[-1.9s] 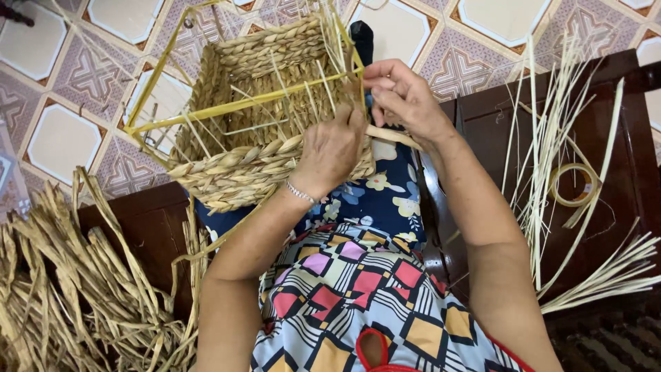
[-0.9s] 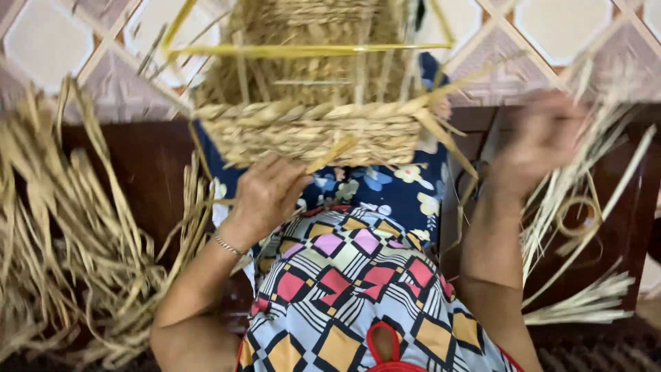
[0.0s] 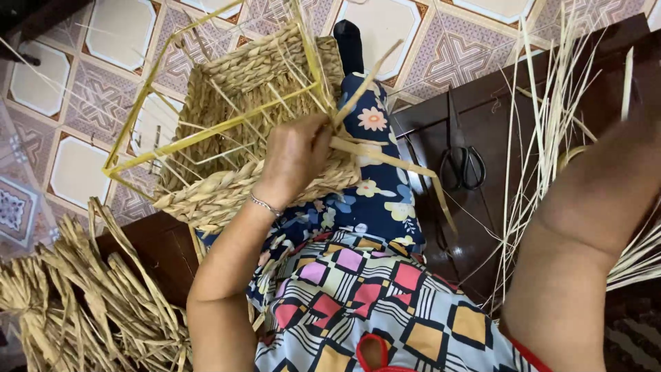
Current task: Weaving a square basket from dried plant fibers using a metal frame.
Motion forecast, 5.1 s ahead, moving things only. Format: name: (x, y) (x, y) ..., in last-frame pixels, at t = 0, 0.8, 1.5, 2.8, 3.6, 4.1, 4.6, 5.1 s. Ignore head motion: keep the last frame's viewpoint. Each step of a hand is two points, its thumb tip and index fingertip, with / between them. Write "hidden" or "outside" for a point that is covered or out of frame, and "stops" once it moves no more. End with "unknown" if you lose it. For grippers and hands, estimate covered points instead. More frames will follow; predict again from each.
woven basket on yellow metal frame: (253, 124) (252, 121) (258, 120) (252, 102) (275, 96) (276, 100) (252, 98) (259, 99)
dried plant fiber strand: (356, 95) (465, 42) (501, 67) (251, 66) (279, 110) (291, 120) (257, 118) hidden
flat dried plant fiber strand: (403, 165) (399, 169) (442, 84) (261, 134) (249, 160) (252, 163) (249, 163) hidden
left hand: (328, 129)/(328, 122) (328, 135)/(328, 133) (331, 135)/(329, 140) (83, 139)/(95, 155) (170, 154)/(173, 153) (182, 166)/(186, 165) (186, 158)/(184, 148) (205, 140)/(205, 145)
right hand: (555, 10)/(539, 10) (345, 130)/(344, 125) (365, 100)/(359, 100) (396, 8)/(391, 15) (400, 77)/(411, 68) (409, 87)/(421, 73) (297, 105)/(291, 100) (232, 171)/(230, 145)

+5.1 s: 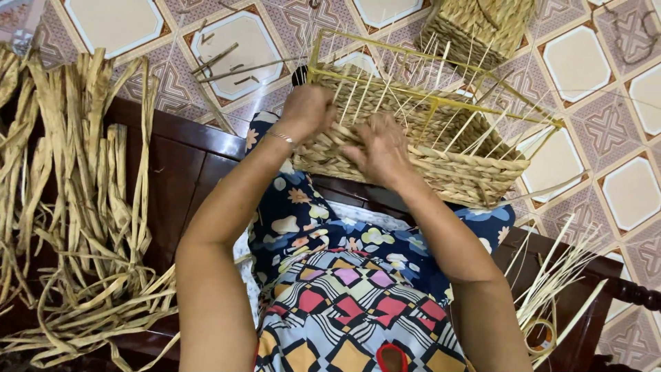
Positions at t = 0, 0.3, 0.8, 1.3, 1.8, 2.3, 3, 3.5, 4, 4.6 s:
woven basket on yellow metal frame: (413, 124) (417, 123) (418, 124) (420, 121) (426, 121) (422, 122) (406, 127) (409, 127) (426, 128) (431, 119)
long dried plant fiber strand: hidden hidden hidden hidden hidden hidden (184, 244) (206, 219) (542, 142) (358, 152)
left hand: (331, 109)/(326, 112) (337, 118)/(329, 117) (334, 123)/(330, 121) (335, 132)/(337, 120) (336, 120)/(332, 112) (336, 105)/(331, 85) (261, 143)/(253, 142) (331, 159)/(320, 148) (330, 113)/(327, 103) (327, 129)/(325, 124)
right hand: (343, 152)/(355, 132) (344, 145)/(355, 133) (349, 144)/(357, 135) (357, 114)/(365, 115) (355, 120)/(367, 123) (353, 129)/(367, 131) (344, 136)/(345, 119) (345, 140)/(340, 140) (636, 118)/(624, 115) (342, 122)/(349, 121)

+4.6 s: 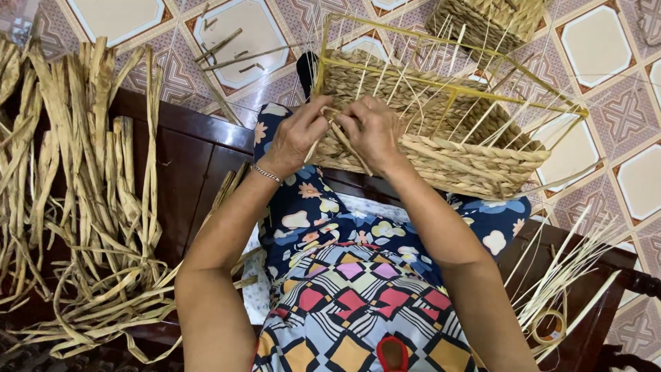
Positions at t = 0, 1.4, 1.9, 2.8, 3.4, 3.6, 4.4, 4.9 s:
woven basket on yellow metal frame: (432, 116) (427, 110) (425, 117) (429, 116) (426, 115) (430, 118) (435, 119) (443, 133)
long dried plant fiber strand: (356, 150) (419, 138) (435, 157) (440, 161) (395, 151) (381, 157) (410, 157) (406, 165)
left hand: (324, 127)/(322, 122) (340, 97)/(341, 65) (349, 104)/(343, 105) (343, 130)/(347, 115) (344, 126)/(352, 101) (342, 124)/(341, 109) (352, 107)/(348, 99) (352, 102)/(349, 95)
right hand: (339, 118)/(347, 118) (465, 153)/(487, 152) (354, 150)/(352, 135) (362, 124)/(356, 108) (363, 112)/(367, 117) (350, 121)/(370, 117) (443, 172)/(450, 162) (444, 212)/(452, 203)

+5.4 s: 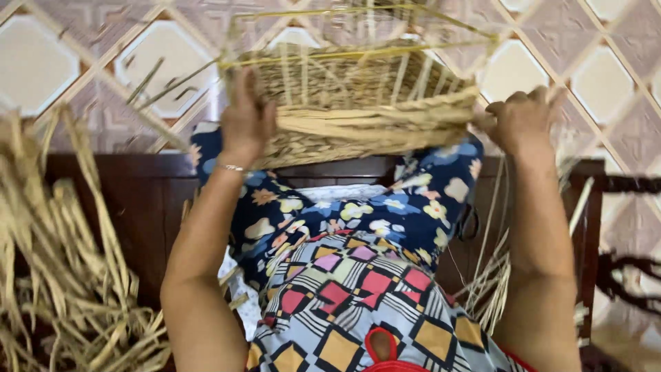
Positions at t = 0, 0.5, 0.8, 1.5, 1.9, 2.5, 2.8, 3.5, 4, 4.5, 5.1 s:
long dried plant fiber strand: (372, 126) (389, 146) (404, 142) (397, 97) (407, 108) (394, 103) (400, 108) (411, 148) (391, 117) (412, 121) (364, 188)
left hand: (271, 106)/(249, 74) (287, 102)/(281, 98) (280, 117)/(287, 102) (292, 127)/(283, 103) (293, 127)/(287, 110) (285, 140)/(277, 138) (284, 118)/(278, 111) (282, 105)/(277, 92) (295, 111)/(299, 100) (312, 134)/(305, 110) (306, 124)/(301, 117)
right hand: (467, 118)/(486, 111) (316, 145)/(319, 132) (318, 145)/(326, 131) (312, 114)/(321, 109) (316, 120)/(319, 107) (296, 118)/(311, 106) (301, 119)/(315, 106) (310, 116)/(320, 112) (325, 142)/(316, 119) (311, 108)/(329, 108) (310, 117)/(318, 104)

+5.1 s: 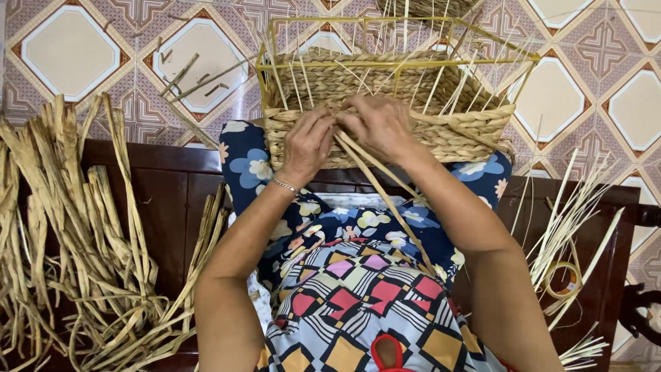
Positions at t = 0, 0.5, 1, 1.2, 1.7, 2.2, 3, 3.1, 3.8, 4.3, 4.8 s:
long dried plant fiber strand: (387, 196) (384, 195) (387, 173) (420, 162) (463, 141) (472, 111) (456, 116) (456, 125) (447, 150) (480, 112) (431, 131)
left hand: (335, 128)/(332, 120) (333, 107)/(330, 100) (335, 108)/(337, 103) (342, 113)/(342, 110) (343, 111)/(339, 118) (351, 142)/(349, 121) (339, 125)/(334, 120) (341, 117)/(334, 113) (347, 111)/(351, 101) (356, 134)/(363, 116) (356, 123)/(355, 117)
right hand: (340, 121)/(349, 109) (346, 118)/(359, 117) (358, 162)/(363, 143) (368, 152)/(369, 137) (375, 123)/(369, 96) (369, 106)/(373, 107) (354, 121)/(374, 116) (356, 127)/(374, 123) (382, 138)/(384, 130) (370, 117)/(389, 107) (377, 115)/(389, 113)

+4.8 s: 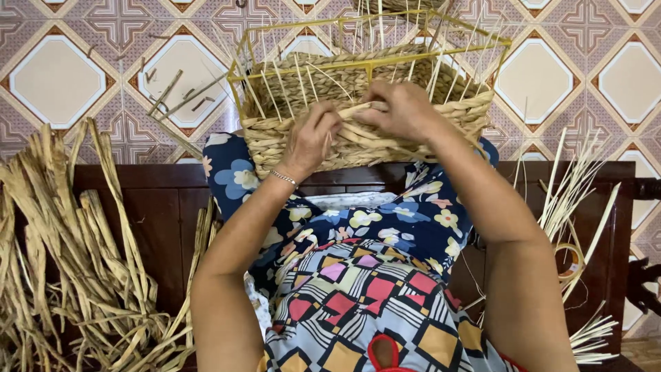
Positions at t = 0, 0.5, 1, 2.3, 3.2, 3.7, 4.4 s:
long dried plant fiber strand: (413, 124) (449, 141) (470, 127) (450, 96) (445, 125) (465, 118) (342, 46)
left hand: (337, 123)/(335, 117) (337, 108)/(332, 106) (337, 112)/(338, 106) (352, 129)/(346, 121) (346, 104)/(340, 92) (346, 123)/(357, 110) (348, 114)/(343, 96)
right hand: (357, 114)/(370, 110) (360, 121)/(373, 121) (391, 124)/(411, 119) (367, 125)/(380, 112) (372, 133)/(391, 125) (408, 124)/(423, 121) (362, 108)/(358, 95)

